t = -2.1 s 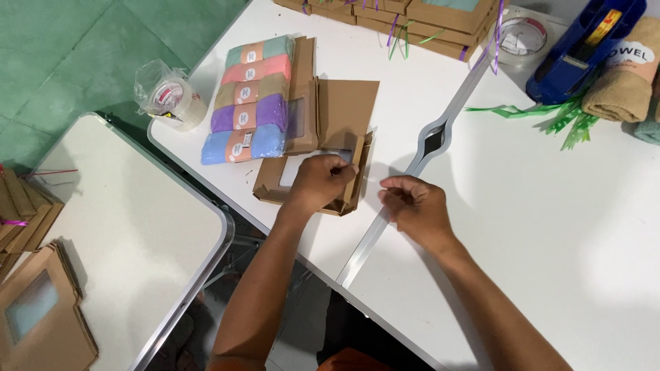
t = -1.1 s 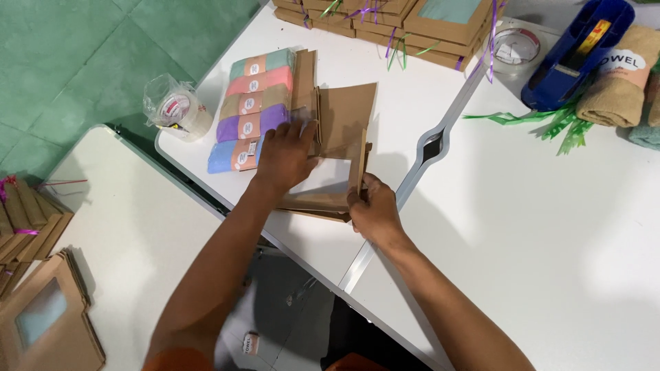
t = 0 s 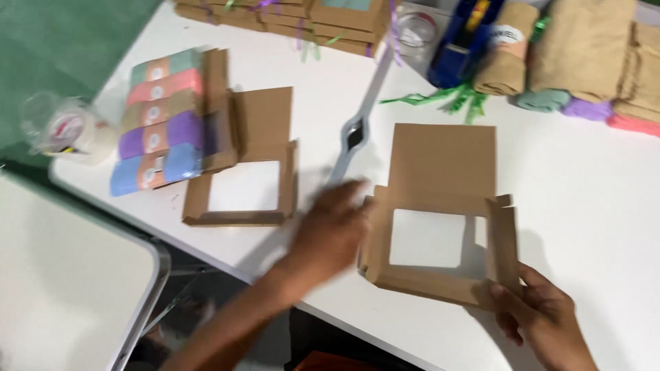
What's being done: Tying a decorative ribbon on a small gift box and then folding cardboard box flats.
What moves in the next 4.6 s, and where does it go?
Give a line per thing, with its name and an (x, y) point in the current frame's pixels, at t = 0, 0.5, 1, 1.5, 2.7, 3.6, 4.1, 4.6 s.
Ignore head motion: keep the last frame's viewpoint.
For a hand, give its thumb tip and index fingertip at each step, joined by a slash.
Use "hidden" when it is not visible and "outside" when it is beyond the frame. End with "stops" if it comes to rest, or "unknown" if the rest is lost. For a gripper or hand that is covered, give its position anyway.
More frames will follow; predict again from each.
left hand: (362, 222)/(371, 204) (436, 278)/(430, 224) (426, 304)/(425, 213) (425, 308)/(424, 214) (397, 281)/(393, 282) (404, 263)/(399, 263) (408, 261)/(393, 264) (406, 267)/(391, 266)
right hand: (493, 287)/(488, 270) (447, 243)/(460, 210) (437, 254)/(490, 202) (431, 310)/(469, 218) (497, 308)/(482, 291) (482, 296)/(478, 275) (414, 305)/(427, 271) (455, 315)/(488, 279)

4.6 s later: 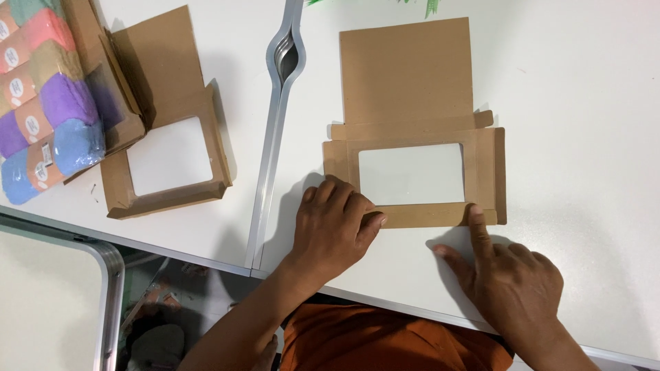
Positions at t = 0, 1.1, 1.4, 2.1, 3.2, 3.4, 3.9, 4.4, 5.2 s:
left hand: (380, 213)/(362, 216) (373, 210)/(363, 213) (374, 211)/(365, 212) (375, 211)/(363, 212) (373, 212)/(363, 215) (370, 210)/(370, 210) stops
right hand: (441, 249)/(474, 206) (368, 259)/(371, 230) (412, 256)/(419, 222) (397, 250)/(407, 212) (458, 246)/(489, 209) (410, 256)/(418, 224) (354, 265)/(364, 232) (460, 249)/(479, 220) (453, 241)/(485, 201)

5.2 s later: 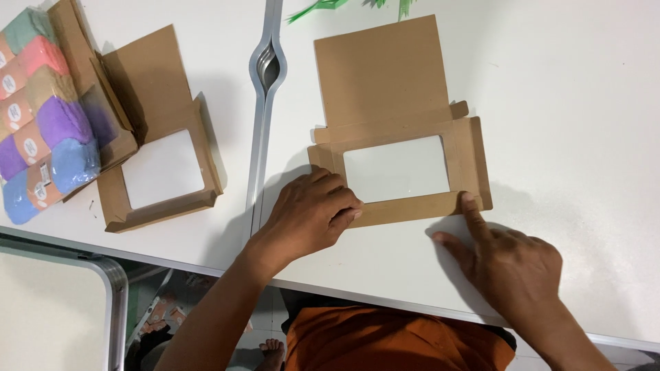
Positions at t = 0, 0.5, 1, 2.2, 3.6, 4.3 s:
left hand: (353, 208)/(352, 212) (360, 221)/(357, 225) (376, 238)/(364, 241) (370, 230)/(342, 207) (349, 231)/(358, 239) (343, 238)/(336, 230)
right hand: (440, 236)/(467, 195) (447, 219)/(441, 206) (425, 239)/(420, 232) (414, 230)/(460, 204) (422, 234)/(403, 229) (427, 237)/(419, 226)

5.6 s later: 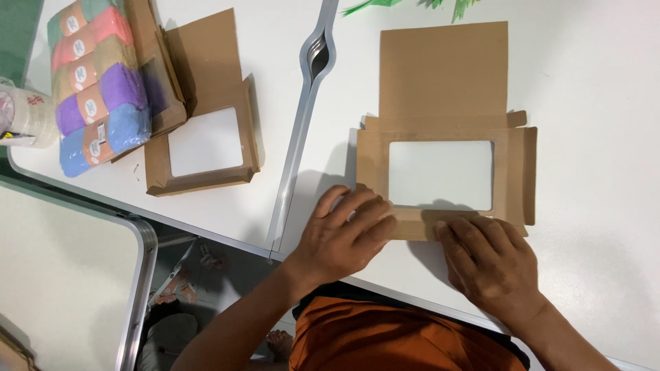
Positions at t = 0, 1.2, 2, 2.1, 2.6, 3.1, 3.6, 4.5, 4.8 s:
brown cardboard box flat with window: (442, 135) (430, 148) (445, 159) (448, 166) (459, 193) (463, 197) (439, 210) (424, 213) (425, 175)
left hand: (383, 214)/(388, 222) (383, 227)/(386, 219) (351, 207)/(357, 192) (350, 207)/(358, 193) (342, 168)/(312, 184) (410, 231)/(425, 219) (383, 217)/(396, 212) (361, 220)/(360, 217) (374, 213)/(356, 209)
right hand: (446, 238)/(442, 225) (477, 248)/(475, 241) (457, 281)/(472, 262) (521, 236)/(538, 215) (601, 197)/(608, 169) (547, 294)/(559, 271) (550, 264)/(564, 237) (511, 232)/(490, 214) (481, 220)/(489, 213)

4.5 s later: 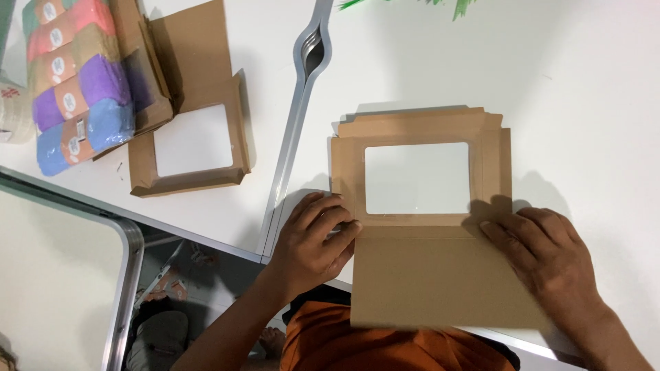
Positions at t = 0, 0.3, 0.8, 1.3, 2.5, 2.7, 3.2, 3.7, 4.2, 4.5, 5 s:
brown cardboard box flat with window: (421, 221) (422, 181) (418, 166) (417, 160) stops
left hand: (355, 228)/(355, 226) (369, 221)/(350, 217) (368, 209)/(350, 179) (381, 206)/(360, 192) (466, 269)/(466, 232) (454, 271)/(451, 235) (391, 265)/(385, 238) (387, 248)/(385, 221) (389, 242)/(386, 218) (377, 234)/(368, 221) (374, 222)/(354, 230)
right hand: (508, 240)/(488, 221) (478, 228)/(487, 221) (470, 216)/(490, 193) (415, 246)/(389, 214) (496, 241)/(482, 216) (496, 238)/(482, 214) (501, 241)/(482, 213) (418, 246)/(399, 216) (464, 244)/(447, 214) (506, 245)/(482, 216) (500, 241)/(482, 215)

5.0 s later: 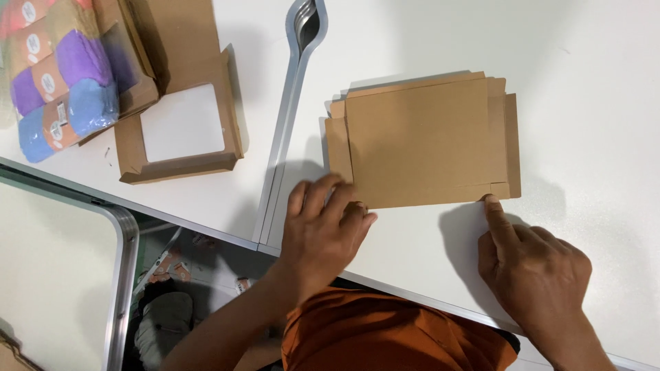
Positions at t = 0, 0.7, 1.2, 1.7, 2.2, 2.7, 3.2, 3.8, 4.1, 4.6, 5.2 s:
brown cardboard box flat with window: (422, 141) (419, 141) (423, 141) (423, 143) (424, 142) (427, 143) (424, 143) (422, 142) (422, 142) (425, 142) (434, 199)
left hand: (374, 208)/(353, 217) (379, 191)/(372, 179) (378, 188)/(376, 179) (422, 248)/(421, 208) (384, 250)/(374, 210) (381, 243)/(377, 206) (399, 250)/(379, 203) (388, 258)/(368, 213) (375, 246)/(357, 211) (363, 150)/(332, 96) (362, 238)/(383, 233)
right hand: (506, 226)/(488, 200) (381, 240)/(380, 202) (443, 232)/(464, 195) (442, 231)/(462, 198) (443, 228)/(461, 196) (395, 243)/(414, 199) (449, 232)/(480, 197) (450, 232)/(478, 195) (448, 232)/(478, 196) (449, 232)/(478, 196) (525, 250)/(495, 227)

